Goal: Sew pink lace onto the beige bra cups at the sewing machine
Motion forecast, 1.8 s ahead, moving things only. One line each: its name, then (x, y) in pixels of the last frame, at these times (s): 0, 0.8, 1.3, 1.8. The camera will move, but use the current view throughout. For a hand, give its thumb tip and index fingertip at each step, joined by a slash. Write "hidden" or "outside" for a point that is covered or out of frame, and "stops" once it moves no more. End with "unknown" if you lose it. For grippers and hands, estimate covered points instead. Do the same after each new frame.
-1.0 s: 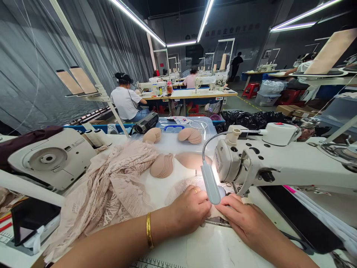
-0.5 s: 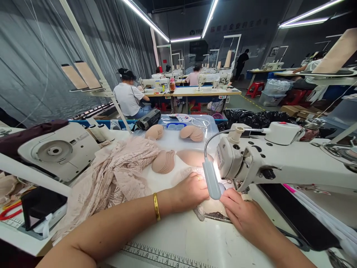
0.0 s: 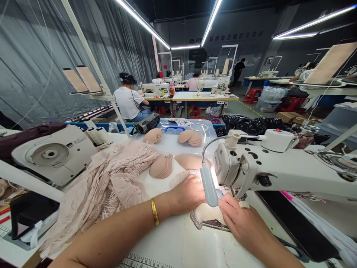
beige bra cup with pink lace: (204, 198) (203, 194) (204, 201) (179, 245)
left hand: (205, 194)/(204, 200) (204, 193)/(201, 197) (194, 203)/(200, 203) (177, 249)/(186, 226)
right hand: (227, 208)/(213, 197) (227, 210)/(223, 220) (212, 210)/(209, 204) (192, 263)/(191, 237)

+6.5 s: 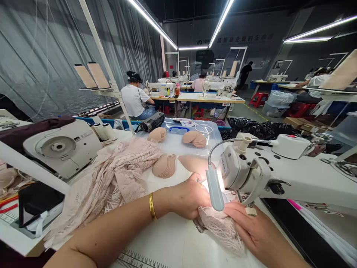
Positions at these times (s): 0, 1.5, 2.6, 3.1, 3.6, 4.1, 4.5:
beige bra cup with pink lace: (216, 216) (218, 208) (217, 203) (218, 201) (218, 201) (218, 201) (218, 209)
left hand: (198, 207)/(199, 210) (199, 237)/(204, 218) (198, 199)/(205, 205) (201, 199)/(208, 206) (202, 200)/(211, 206) (199, 201)/(206, 205) (204, 206)/(203, 207)

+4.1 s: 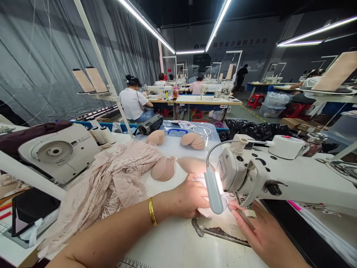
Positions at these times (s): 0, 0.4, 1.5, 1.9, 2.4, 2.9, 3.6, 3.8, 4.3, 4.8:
beige bra cup with pink lace: (218, 204) (218, 212) (200, 185) (199, 174) (194, 176) stops
pink lace piece: hidden hidden hidden hidden hidden (171, 224) outside outside outside (194, 233)
sheer pink fabric piece: hidden hidden hidden hidden hidden hidden hidden hidden outside (205, 226)
left hand: (198, 204)/(205, 209) (204, 209)/(202, 211) (213, 219)/(204, 218) (209, 205)/(209, 204) (199, 239)/(199, 222) outside (186, 258)/(190, 248) (185, 263)/(174, 246) (179, 263)/(167, 244) (162, 172)/(162, 175)
right hand: (235, 214)/(235, 217) (234, 219)/(227, 215) (227, 220)/(219, 218) (229, 210)/(227, 219) unknown

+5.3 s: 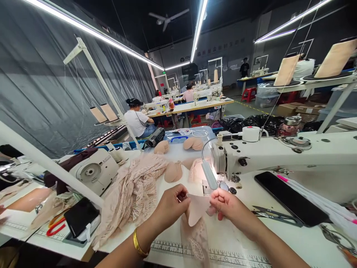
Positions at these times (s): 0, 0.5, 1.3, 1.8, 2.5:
beige bra cup pad: (196, 208) (198, 199) (216, 197) stops
left hand: (190, 200)/(187, 200) (191, 196)/(184, 198) (210, 200)/(207, 206) (212, 201)/(209, 205) (215, 200)/(216, 203)
right hand: (210, 196)/(211, 204) (214, 206)/(210, 209) (230, 201)/(218, 204) (231, 202)/(224, 208) (232, 202)/(228, 208)

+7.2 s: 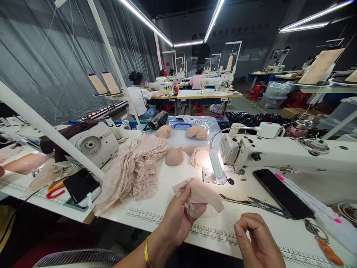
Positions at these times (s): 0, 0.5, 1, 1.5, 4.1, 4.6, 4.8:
pink lace piece: (190, 198) (186, 194) (187, 195) (187, 195) (202, 208) (202, 198) (216, 218)
beige bra cup pad: (206, 194) (200, 190) (203, 192) (202, 193) (214, 211) (214, 208) (222, 222)
black thread snips: (263, 205) (257, 204) (242, 219) (227, 217) (261, 205) stops
left hand: (190, 186)/(195, 182) (184, 183)/(189, 179) (187, 183)/(190, 181) (187, 184)/(191, 183) (202, 192)/(205, 193) (205, 194)/(210, 193) (212, 235)/(213, 232)
right hand: (235, 222)/(236, 228) (251, 213)/(248, 206) (238, 219)/(236, 209) (223, 220)/(223, 212) unknown

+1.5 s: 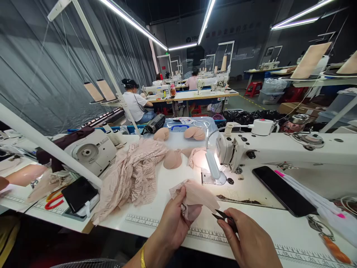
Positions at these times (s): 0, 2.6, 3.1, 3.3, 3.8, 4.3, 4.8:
pink lace piece: (186, 198) (201, 211) (200, 200) (215, 221) (214, 205) (214, 203) (216, 206)
beige bra cup pad: (201, 195) (212, 214) (211, 210) (221, 224) (217, 192) stops
black thread snips: (226, 219) (259, 204) (259, 204) (259, 204) hidden hidden hidden
left hand: (185, 187)/(190, 185) (199, 195)/(203, 195) (201, 197)/(208, 195) (210, 239)/(212, 236) (202, 203)/(204, 205) (203, 201)/(203, 202) (201, 197)/(203, 200)

